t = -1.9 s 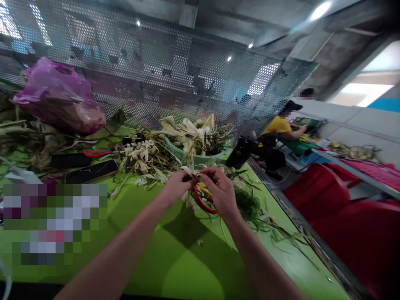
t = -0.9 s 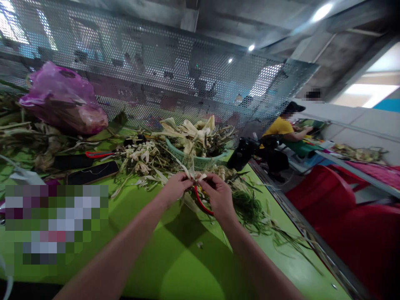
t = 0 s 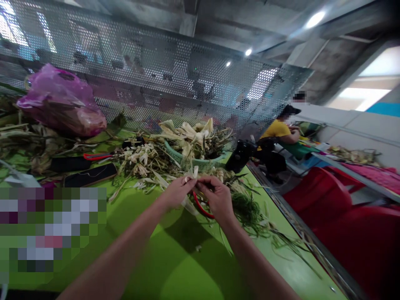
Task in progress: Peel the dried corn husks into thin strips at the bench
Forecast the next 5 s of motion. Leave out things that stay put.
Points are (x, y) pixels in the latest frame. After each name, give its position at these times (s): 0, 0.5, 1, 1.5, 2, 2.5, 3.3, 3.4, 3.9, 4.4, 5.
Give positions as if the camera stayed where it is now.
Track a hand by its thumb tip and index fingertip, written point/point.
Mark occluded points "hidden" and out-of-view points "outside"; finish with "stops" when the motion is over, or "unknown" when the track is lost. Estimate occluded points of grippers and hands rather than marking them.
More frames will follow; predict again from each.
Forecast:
left hand: (198, 182)/(198, 189) (198, 185)/(201, 190) (197, 183)/(197, 190) (193, 186)/(195, 187) (195, 184)/(196, 181) (194, 184)/(195, 179) (196, 185)/(196, 183) stops

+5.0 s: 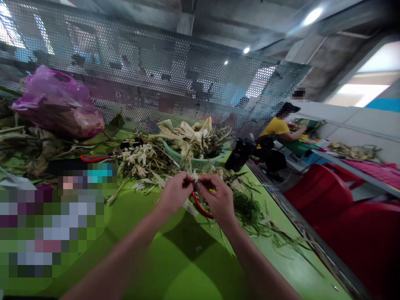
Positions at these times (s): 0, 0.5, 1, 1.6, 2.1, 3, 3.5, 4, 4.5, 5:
left hand: (191, 185)/(194, 185) (194, 184)/(194, 185) (194, 183)/(193, 184) (201, 183)/(198, 189) (201, 183)/(200, 188) (199, 179)/(196, 184) (198, 182)/(197, 185) (203, 185)/(201, 189) (201, 197)/(200, 203) (199, 181)/(198, 182)
right hand: (200, 184)/(199, 182) (201, 184)/(199, 185) (204, 182)/(203, 181) (202, 184)/(198, 183) (206, 179)/(203, 177) (207, 178)/(209, 184) (206, 180)/(204, 179) (209, 177)/(210, 180) (201, 183)/(201, 184) (203, 180)/(204, 184)

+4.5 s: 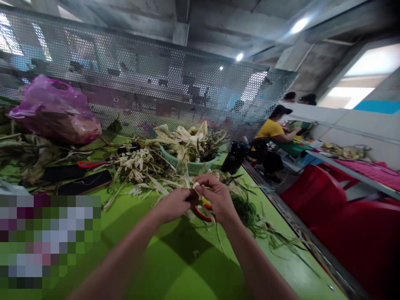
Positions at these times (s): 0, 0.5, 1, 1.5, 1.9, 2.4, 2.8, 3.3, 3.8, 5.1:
thin split corn husk strip: (194, 186) (191, 181) (194, 185) (188, 179) (189, 179) (185, 178) (190, 182) (193, 186) (190, 186) (194, 187)
left hand: (197, 200)/(196, 206) (194, 184)/(194, 185) (198, 193)/(199, 193) (191, 181)/(189, 181) (193, 182)/(188, 180) (189, 179)/(185, 179) (193, 183)/(189, 182) (198, 186)/(193, 187) (198, 192)/(201, 191) (199, 201)/(198, 204)

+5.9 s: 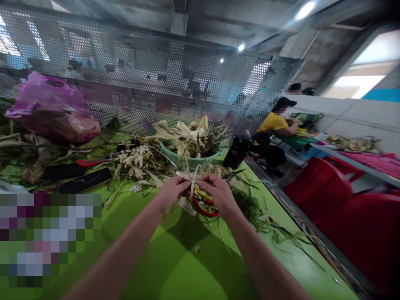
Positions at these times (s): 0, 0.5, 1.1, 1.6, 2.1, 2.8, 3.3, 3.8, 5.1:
left hand: (195, 183)/(194, 185) (195, 183)/(196, 184) (194, 183)/(196, 180) (196, 189)/(199, 183) (199, 186)/(199, 186) (195, 183)/(199, 185) (200, 193)/(199, 190) (196, 185)/(198, 181) (197, 187)/(198, 185)
right hand: (197, 182)/(200, 184) (199, 180)/(201, 182) (198, 183)/(195, 181) (199, 181)/(203, 179) (203, 177)/(205, 178) (206, 176)/(208, 177) (201, 179)/(204, 181) (199, 181)/(201, 181) (203, 179)/(202, 177)

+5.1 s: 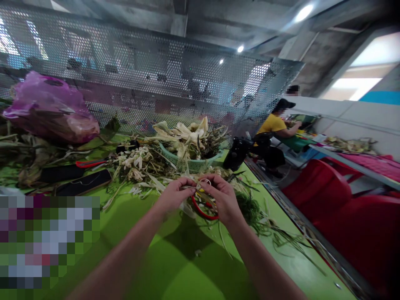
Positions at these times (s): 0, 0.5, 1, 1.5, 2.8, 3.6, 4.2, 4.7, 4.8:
thin split corn husk strip: (198, 185) (197, 183) (198, 185) (197, 183) (166, 169) (166, 169) (161, 166) (167, 170) (170, 173)
long wide pale corn husk: hidden hidden hidden hidden (171, 197) (172, 196) (167, 198) (187, 220) (187, 220)
left hand: (197, 190)/(198, 188) (196, 187)/(196, 187) (196, 192)/(200, 191) (197, 192)/(197, 194) (163, 165)/(162, 166) (162, 163)/(161, 165) (157, 161)/(157, 162) (165, 165)/(164, 165) (168, 168)/(167, 168)
right hand: (203, 182)/(202, 180) (202, 182)/(203, 181) (200, 184)/(205, 182) (199, 185)/(205, 178) (183, 206)/(184, 205) (186, 205)/(183, 202) (183, 211)/(181, 211) (189, 208)/(183, 210) (191, 204)/(186, 207)

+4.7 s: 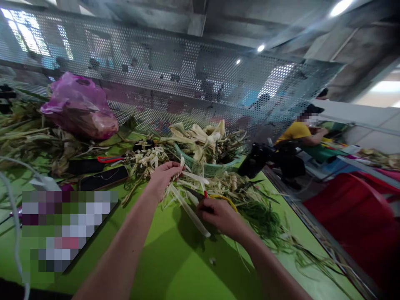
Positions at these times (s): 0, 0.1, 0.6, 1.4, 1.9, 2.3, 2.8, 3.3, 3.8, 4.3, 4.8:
thin split corn husk strip: (186, 173) (189, 177) (208, 240) (196, 242) stops
long wide pale corn husk: (191, 213) (191, 213) (191, 213) (191, 213) (191, 213) (191, 213) (191, 213) (192, 190) (199, 173) (199, 171) (194, 168)
left hand: (185, 168)/(182, 168) (187, 171)/(186, 171) (205, 225)/(212, 228) (190, 223)/(195, 226) (194, 228)/(196, 229) (194, 232)/(196, 232) (183, 186)/(180, 188) (176, 163)/(175, 169) (202, 186)/(200, 186) (204, 188)/(204, 186) (196, 183)/(196, 182)
right hand: (205, 213)/(199, 215) (207, 210)/(202, 212) (229, 185)/(228, 186) (215, 199)/(214, 201) (227, 192)/(224, 193) (222, 192)/(219, 192) (204, 202)/(196, 198) (203, 198)/(203, 200) (207, 189)/(208, 191) stops

